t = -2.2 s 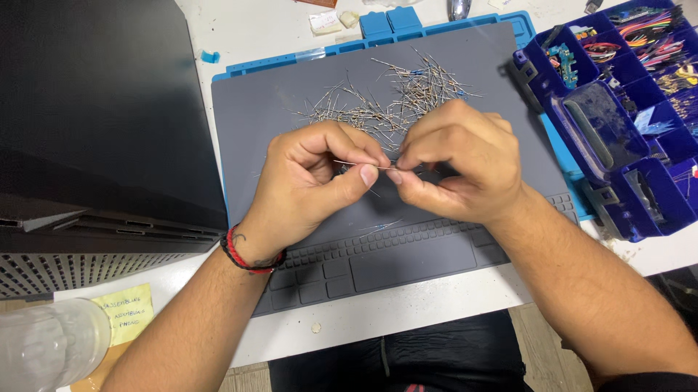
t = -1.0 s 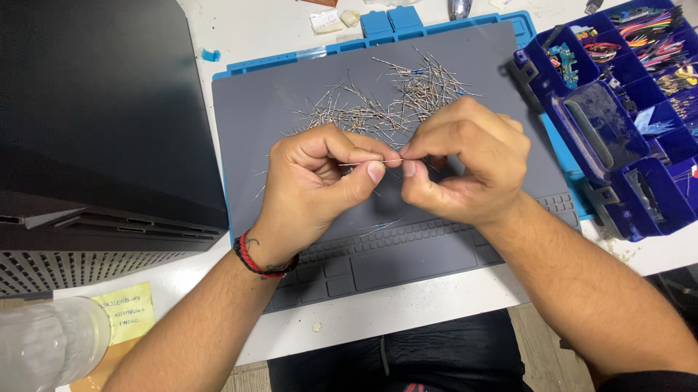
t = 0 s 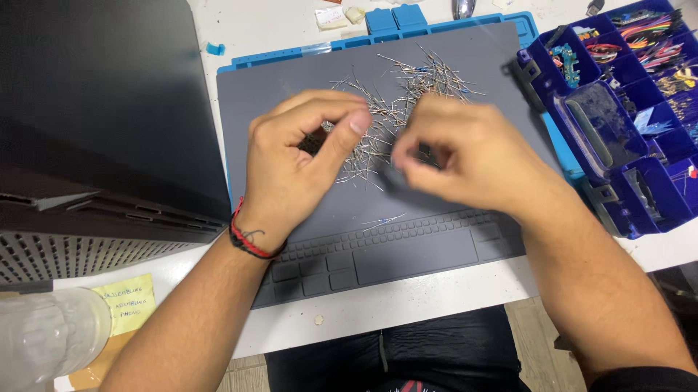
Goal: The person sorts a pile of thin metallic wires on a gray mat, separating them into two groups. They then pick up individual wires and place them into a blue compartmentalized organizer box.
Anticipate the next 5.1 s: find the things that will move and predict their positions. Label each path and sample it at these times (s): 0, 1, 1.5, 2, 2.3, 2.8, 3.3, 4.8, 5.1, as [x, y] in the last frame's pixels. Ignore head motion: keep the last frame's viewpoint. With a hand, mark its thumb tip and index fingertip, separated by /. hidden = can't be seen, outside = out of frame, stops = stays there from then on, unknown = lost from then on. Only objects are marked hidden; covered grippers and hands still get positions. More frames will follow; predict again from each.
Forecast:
left hand: [365, 115]/[366, 125] [362, 121]/[359, 134] [354, 119]/[346, 127] [353, 120]/[345, 128] [358, 120]/[350, 127] [352, 123]/[346, 133] [354, 126]/[346, 134] [362, 133]/[349, 145] [362, 136]/[349, 143]
right hand: [399, 160]/[399, 165] [402, 205]/[392, 213] [388, 224]/[379, 201] [391, 205]/[391, 204] [387, 204]/[389, 205] [387, 204]/[382, 211] [383, 213]/[378, 212] outside [490, 107]/[481, 100]

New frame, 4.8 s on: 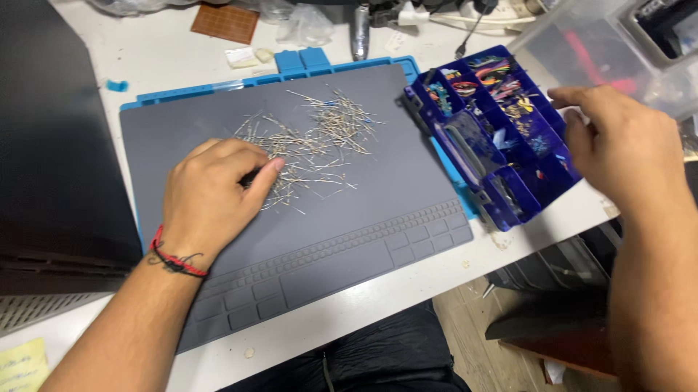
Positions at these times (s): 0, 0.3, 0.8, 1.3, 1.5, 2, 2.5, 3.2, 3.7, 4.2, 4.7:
left hand: [278, 161]/[267, 173] [278, 164]/[267, 171] [283, 168]/[273, 177] [287, 175]/[277, 180] [288, 177]/[278, 181] [295, 185]/[288, 174] [305, 199]/[297, 177] stops
right hand: [578, 118]/[557, 96] [387, 132]/[381, 127] [353, 136]/[320, 121] [363, 137]/[326, 113] [359, 140]/[313, 115] [354, 139]/[317, 114] [344, 145]/[310, 114] [336, 143]/[318, 109] [335, 142]/[308, 112] [333, 138]/[306, 110] [329, 137]/[310, 105]

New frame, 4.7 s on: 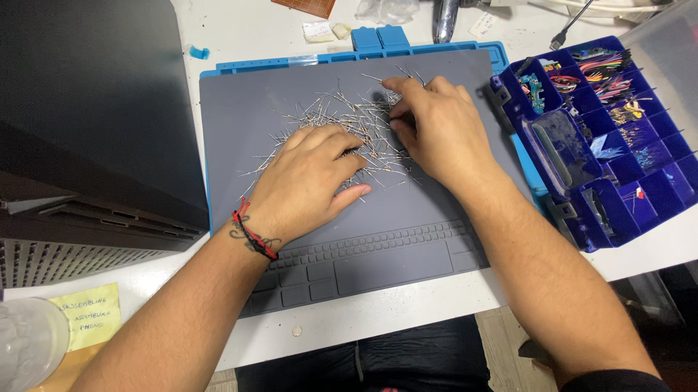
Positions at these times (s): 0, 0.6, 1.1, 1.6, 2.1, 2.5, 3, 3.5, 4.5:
left hand: [369, 191]/[362, 167] [369, 189]/[361, 167] [368, 190]/[358, 170] [367, 190]/[360, 168] [367, 191]/[359, 169] [367, 190]/[358, 170] [366, 191]/[359, 170] [368, 191]/[358, 172] [343, 145]/[330, 133]
right hand: [400, 124]/[387, 87] [408, 118]/[394, 86] [410, 115]/[398, 84] [411, 107]/[424, 90] [395, 119]/[401, 108] [411, 109]/[400, 111] [401, 123]/[400, 120] [391, 108]/[398, 107] [374, 138]/[375, 125]

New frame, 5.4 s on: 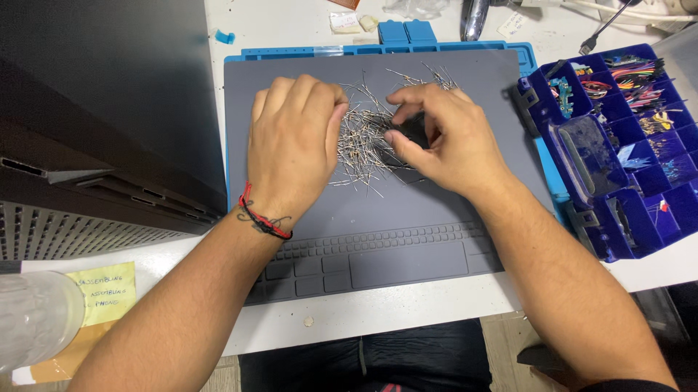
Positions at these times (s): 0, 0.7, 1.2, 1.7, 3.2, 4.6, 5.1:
blue resistor with wire leads: hidden [385, 132] [394, 140] [394, 150] [406, 148] [407, 149] [412, 149]
left hand: [343, 107]/[339, 108] [371, 134]/[370, 133] [384, 137]/[384, 139] [384, 141]/[383, 148] [402, 151]/[395, 143] [399, 150]/[398, 148] [397, 155]/[394, 150]
right hand: [387, 135]/[392, 103] [388, 127]/[389, 125] [395, 139]/[403, 134] [396, 149]/[403, 147] [415, 138]/[422, 145] [409, 143]/[420, 141] [418, 147]/[430, 145]

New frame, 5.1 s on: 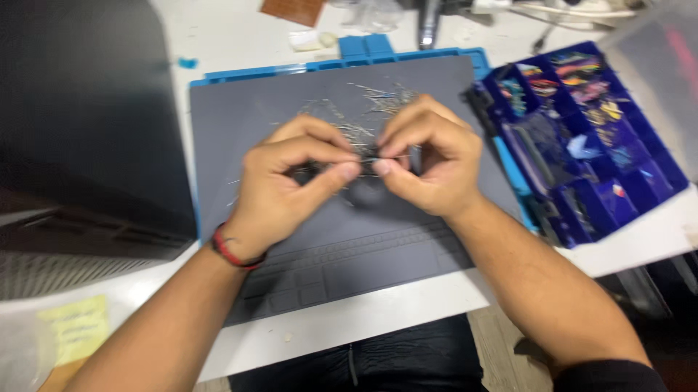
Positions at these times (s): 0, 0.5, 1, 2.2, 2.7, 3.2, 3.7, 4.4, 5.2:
blue resistor with wire leads: [369, 160] [356, 164] [680, 129] hidden hidden hidden hidden hidden hidden
blue resistor with wire leads: hidden hidden hidden hidden hidden hidden hidden [384, 134] [358, 160]
left hand: [356, 167]/[352, 163] [346, 171]/[348, 168] [345, 153]/[342, 153] [319, 140]/[319, 188] [329, 144]/[316, 194] [331, 146]/[319, 195] [333, 148]/[321, 196] [339, 151]/[323, 191] [347, 156]/[346, 161]
right hand: [374, 158]/[386, 155] [363, 171]/[365, 160] [690, 122]/[693, 126] [424, 123]/[431, 120] [413, 142]/[406, 127] [425, 144]/[415, 132] [414, 137]/[413, 128] [391, 145]/[391, 127] [360, 162]/[371, 148]

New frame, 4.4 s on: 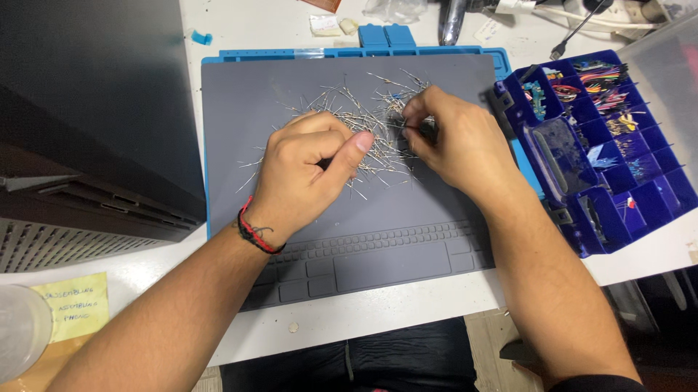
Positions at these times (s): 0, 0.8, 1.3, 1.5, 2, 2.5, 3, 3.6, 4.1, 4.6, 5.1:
blue resistor with wire leads: [405, 126] [383, 149] [383, 155] [384, 156] [384, 154] [381, 157] [374, 184] [366, 211] [367, 201] [370, 203] [369, 220]
left hand: [367, 137]/[345, 178] [371, 144]/[371, 149] [374, 146]/[372, 150] [378, 149]/[370, 149] [372, 144]/[371, 151] [378, 151]/[366, 159] [363, 139]/[364, 132] [361, 206]/[354, 211] [360, 196]/[343, 204] [366, 200]/[345, 204] [362, 225]/[339, 231]
right hand: [411, 138]/[412, 119] [383, 152]/[398, 137] [386, 159]/[409, 147] [387, 160]/[408, 145] [385, 160]/[401, 149] [380, 159]/[388, 144] [408, 99]/[400, 87] [406, 102]/[406, 95] [406, 99]/[401, 83] [405, 108]/[400, 83] [413, 98]/[417, 65]

